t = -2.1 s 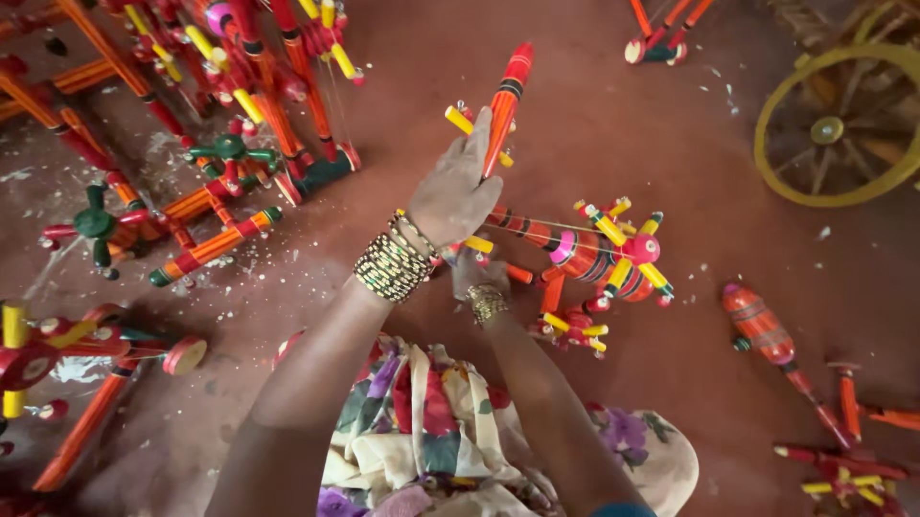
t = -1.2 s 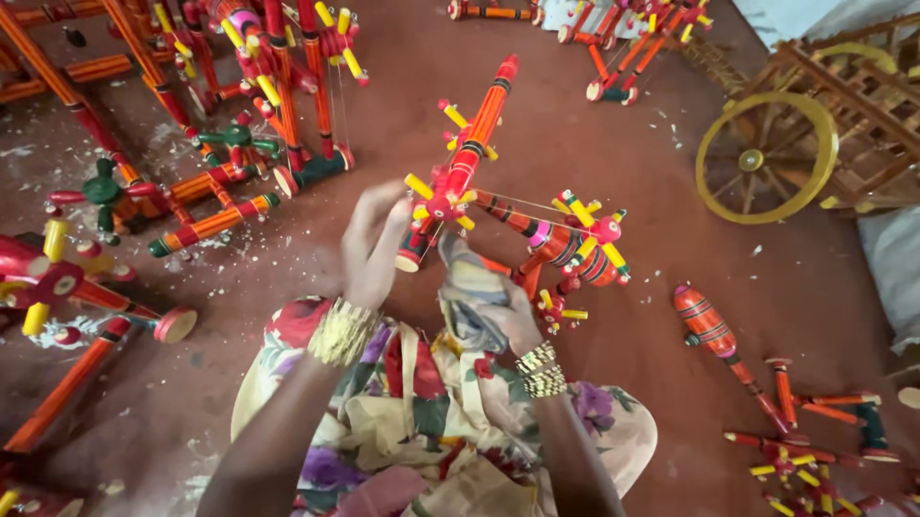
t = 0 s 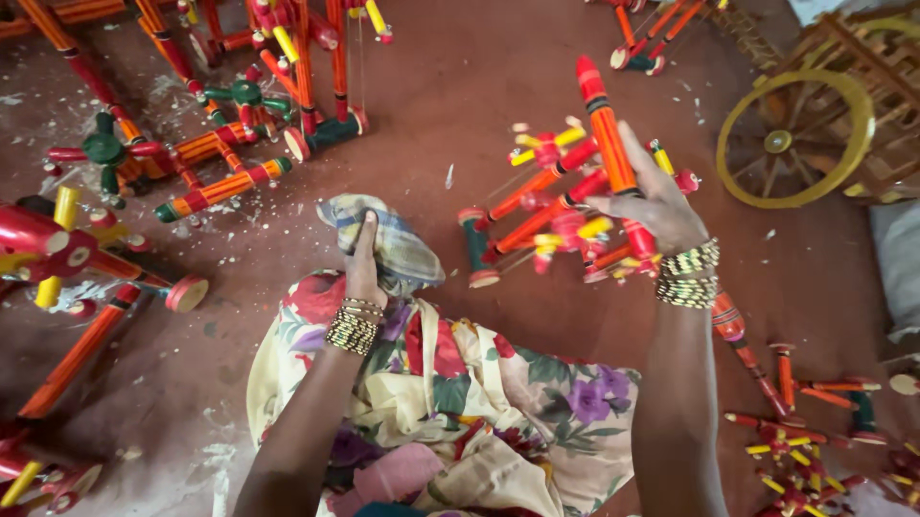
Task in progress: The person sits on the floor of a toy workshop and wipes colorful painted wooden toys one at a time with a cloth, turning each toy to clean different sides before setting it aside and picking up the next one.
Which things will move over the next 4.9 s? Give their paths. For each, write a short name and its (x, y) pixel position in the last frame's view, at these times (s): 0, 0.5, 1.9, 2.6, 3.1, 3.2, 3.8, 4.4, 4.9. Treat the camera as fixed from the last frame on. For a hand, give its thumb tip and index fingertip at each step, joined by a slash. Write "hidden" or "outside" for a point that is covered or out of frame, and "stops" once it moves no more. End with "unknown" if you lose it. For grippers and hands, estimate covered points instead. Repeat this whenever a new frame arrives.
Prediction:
orange wooden push walker toy with yellow spinners: (578, 201) (623, 192) (629, 215) (615, 219) (640, 225) (623, 223) (604, 228) (616, 223) (617, 222)
blue-grey checked cloth: (385, 244) (441, 244) (587, 191) (573, 212) (639, 194) (607, 193) (524, 227) (545, 235) (522, 236)
left hand: (372, 216)/(375, 208) (444, 227)/(441, 218) (601, 224)/(582, 173) (567, 248)/(567, 198) (628, 247)/(631, 180) (604, 244)/(611, 186) (539, 216)/(531, 198) (555, 260)/(540, 215) (538, 248)/(522, 217)
right hand: (604, 203)/(622, 124) (566, 269)/(568, 257) (511, 275)/(514, 253) (508, 271)/(511, 262) (510, 273)/(515, 267) (515, 270)/(515, 266) (507, 280)/(514, 270) (509, 278)/(515, 260) (503, 282)/(507, 272)

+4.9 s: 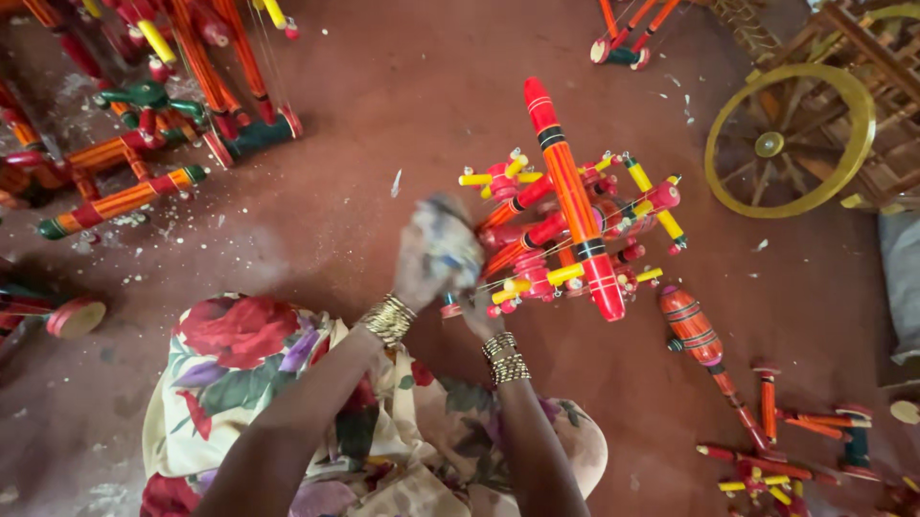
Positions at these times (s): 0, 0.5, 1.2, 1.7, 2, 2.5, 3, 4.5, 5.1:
orange wooden push walker toy with yellow spinners: (569, 227) (568, 234) (554, 226) (569, 238) (569, 229) (600, 237) (578, 218) (569, 214) (578, 212)
blue-grey checked cloth: (446, 244) (438, 279) (430, 296) (427, 276) (431, 315) (546, 208) (483, 248) (519, 100) (497, 247)
left hand: (462, 259)/(448, 223) (449, 294)/(449, 248) (442, 313)/(432, 267) (433, 298)/(439, 259) (432, 332)/(440, 295) (543, 285)/(555, 219) (479, 306)/(499, 255) (540, 148)/(579, 100) (505, 294)/(548, 259)
right hand: (448, 288)/(455, 277) (462, 288)/(474, 264) (450, 283)/(473, 255) (453, 294)/(465, 279) (455, 289)/(465, 274) (454, 272)/(470, 239) (451, 275)/(465, 239) (453, 284)/(477, 253) (462, 270)/(474, 236)

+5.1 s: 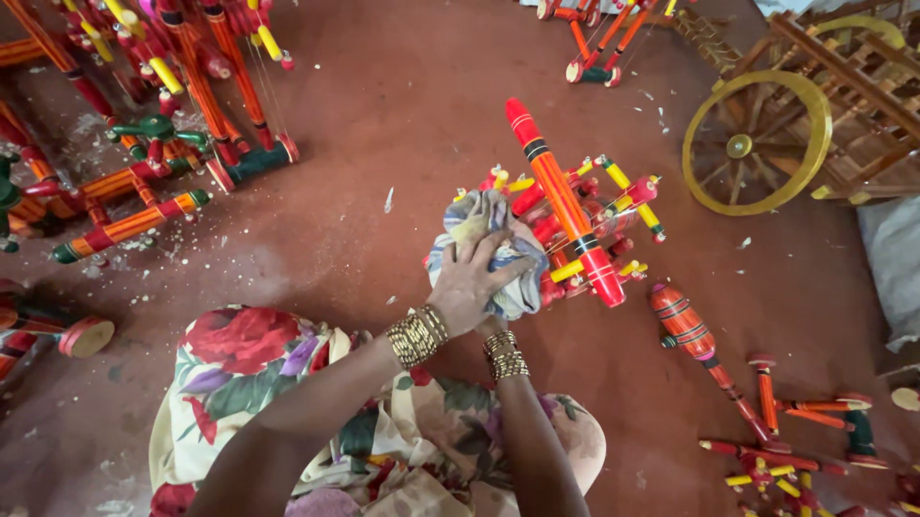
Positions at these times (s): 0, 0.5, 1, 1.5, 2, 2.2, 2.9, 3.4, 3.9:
orange wooden push walker toy with yellow spinners: (561, 218) (559, 225) (555, 228) (557, 233) (560, 228) (562, 227) (561, 225) (612, 227) (555, 224)
blue-grey checked cloth: (486, 251) (448, 283) (438, 287) (425, 305) (470, 234) (468, 241) (475, 239) (544, 233) (509, 150)
left hand: (496, 295)/(533, 258) (455, 323)/(475, 276) (449, 310)/(463, 273) (440, 316)/(456, 294) (472, 267)/(476, 223) (479, 271)/(473, 218) (479, 272)/(463, 211) (533, 292)/(597, 239) (521, 191)/(559, 142)
right hand: (455, 280)/(465, 248) (456, 285)/(465, 265) (460, 298)/(463, 278) (459, 302)/(464, 285) (448, 297)/(462, 290) (453, 296)/(464, 287) (449, 293)/(459, 277) (454, 281)/(468, 253) (446, 289)/(459, 264)

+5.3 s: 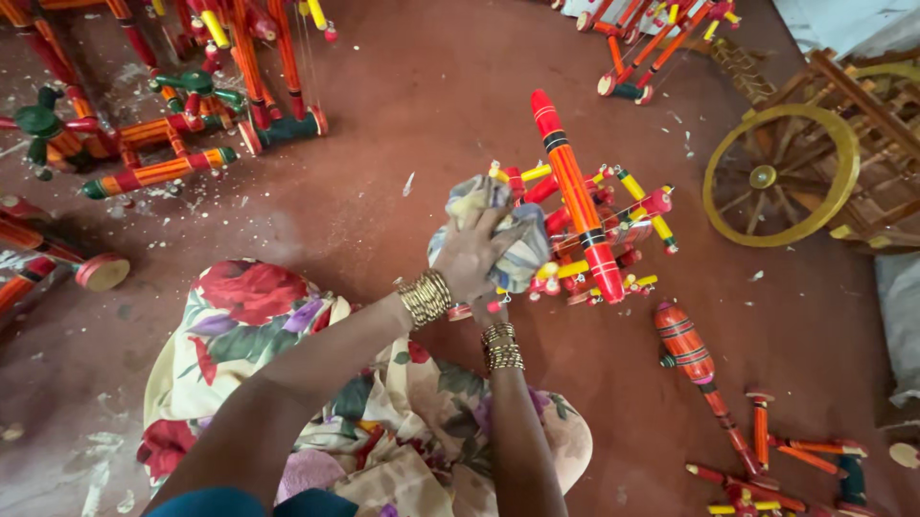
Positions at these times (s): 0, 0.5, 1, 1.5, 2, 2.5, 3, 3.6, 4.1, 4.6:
orange wooden push walker toy with yellow spinners: (572, 223) (568, 221) (561, 220) (562, 227) (545, 200) (536, 225) (480, 195) (469, 196) (483, 197) (485, 210)
blue-grey checked cloth: (496, 233) (429, 274) (443, 267) (553, 329) (541, 303) (624, 302) (508, 251) (535, 247) (404, 284) (454, 310)
left hand: (490, 274)/(527, 222) (437, 278)/(446, 240) (451, 287)/(450, 250) (553, 389)/(577, 314) (640, 266)/(597, 249) (531, 238)/(506, 231) (485, 225)/(463, 220) (495, 231)/(466, 225) (491, 234)/(466, 226) (487, 229)/(463, 222)
right hand: (455, 279)/(470, 252) (447, 281)/(465, 265) (456, 284)/(462, 266) (532, 335)/(556, 310) (537, 302)/(570, 287) (596, 315)/(660, 308) (481, 254)/(532, 242) (475, 250)/(491, 242) (416, 266)/(433, 248) (453, 300)/(473, 275)

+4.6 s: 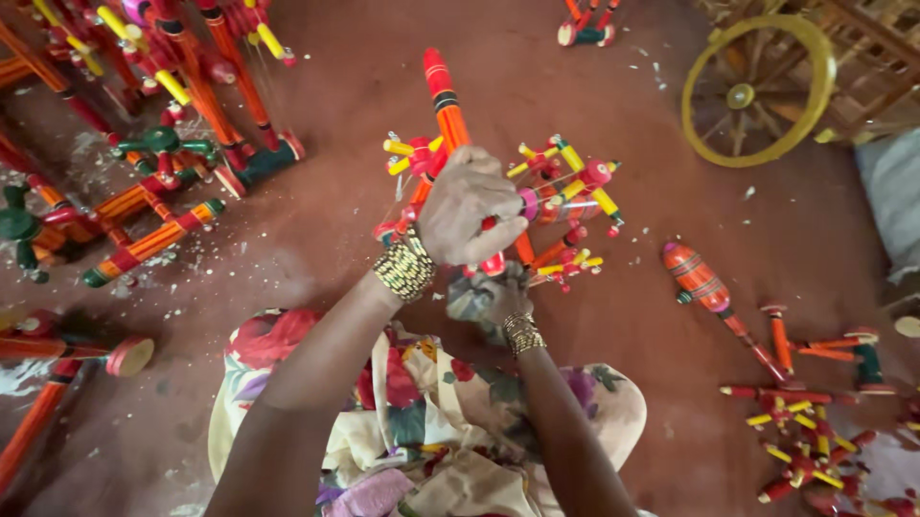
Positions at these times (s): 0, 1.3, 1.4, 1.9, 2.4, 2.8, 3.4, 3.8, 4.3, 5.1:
orange wooden push walker toy with yellow spinners: (510, 208) (479, 206) (475, 208) (468, 210) (463, 218) (464, 217) (450, 213) (451, 209) (462, 191) (469, 198)
blue-grey checked cloth: (477, 297) (533, 247) (604, 234) (562, 213) (529, 302) (506, 305) (463, 313) (486, 259) (481, 258) (449, 297)
left hand: (521, 229)/(494, 226) (471, 242)/(441, 233) (462, 239)/(430, 233) (436, 242)/(412, 236) (432, 240)/(411, 237) (450, 232)/(427, 228) (439, 234)/(420, 231) (443, 244)/(420, 239) (457, 251)/(435, 242) (455, 234)/(439, 226)
right hand: (475, 288)/(488, 258) (545, 272)/(548, 239) (621, 247)/(641, 226) (554, 221)/(567, 188) (520, 275)/(520, 253) (483, 280)/(486, 276) (460, 319)/(460, 306) (469, 250)/(494, 235) (467, 247)/(485, 223) (452, 273)/(452, 239)

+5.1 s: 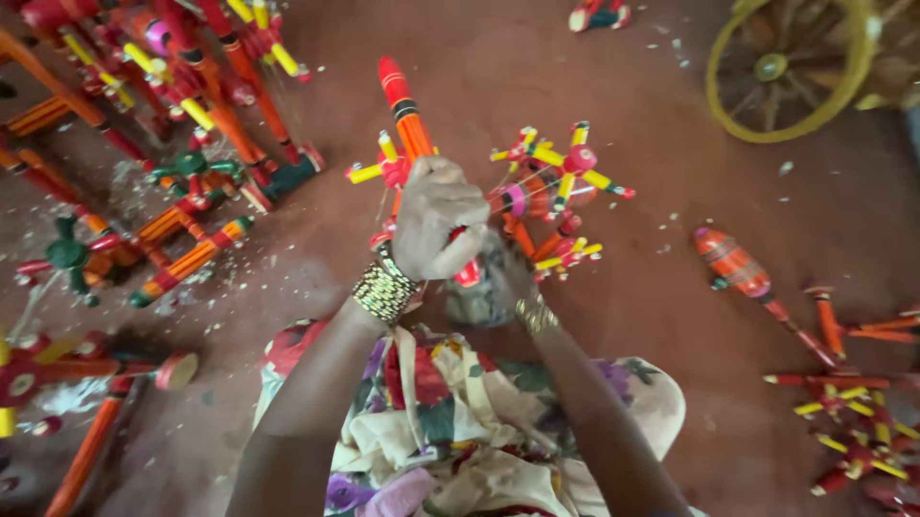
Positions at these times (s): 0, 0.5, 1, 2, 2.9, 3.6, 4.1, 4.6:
orange wooden push walker toy with yellow spinners: (492, 201) (490, 208) (472, 181) (453, 169) (456, 160) (493, 140) (489, 119) (490, 134)
blue-grey checked cloth: (477, 297) (471, 303) (540, 316) (545, 302) (604, 280) (579, 260) (506, 245) (545, 295)
left hand: (480, 238)/(463, 231) (486, 210)/(388, 126) (404, 125)/(388, 32) (556, 235)/(476, 194) (485, 237)/(451, 167) (448, 227)/(453, 190) (464, 231)/(465, 186) (467, 227)/(467, 172)
right hand: (479, 274)/(477, 239) (474, 308)/(461, 276) (553, 313)/(553, 286) (550, 306)/(547, 279) (603, 278)/(622, 262) (584, 276)/(595, 248) (489, 264)/(498, 231) (560, 309)/(552, 287)

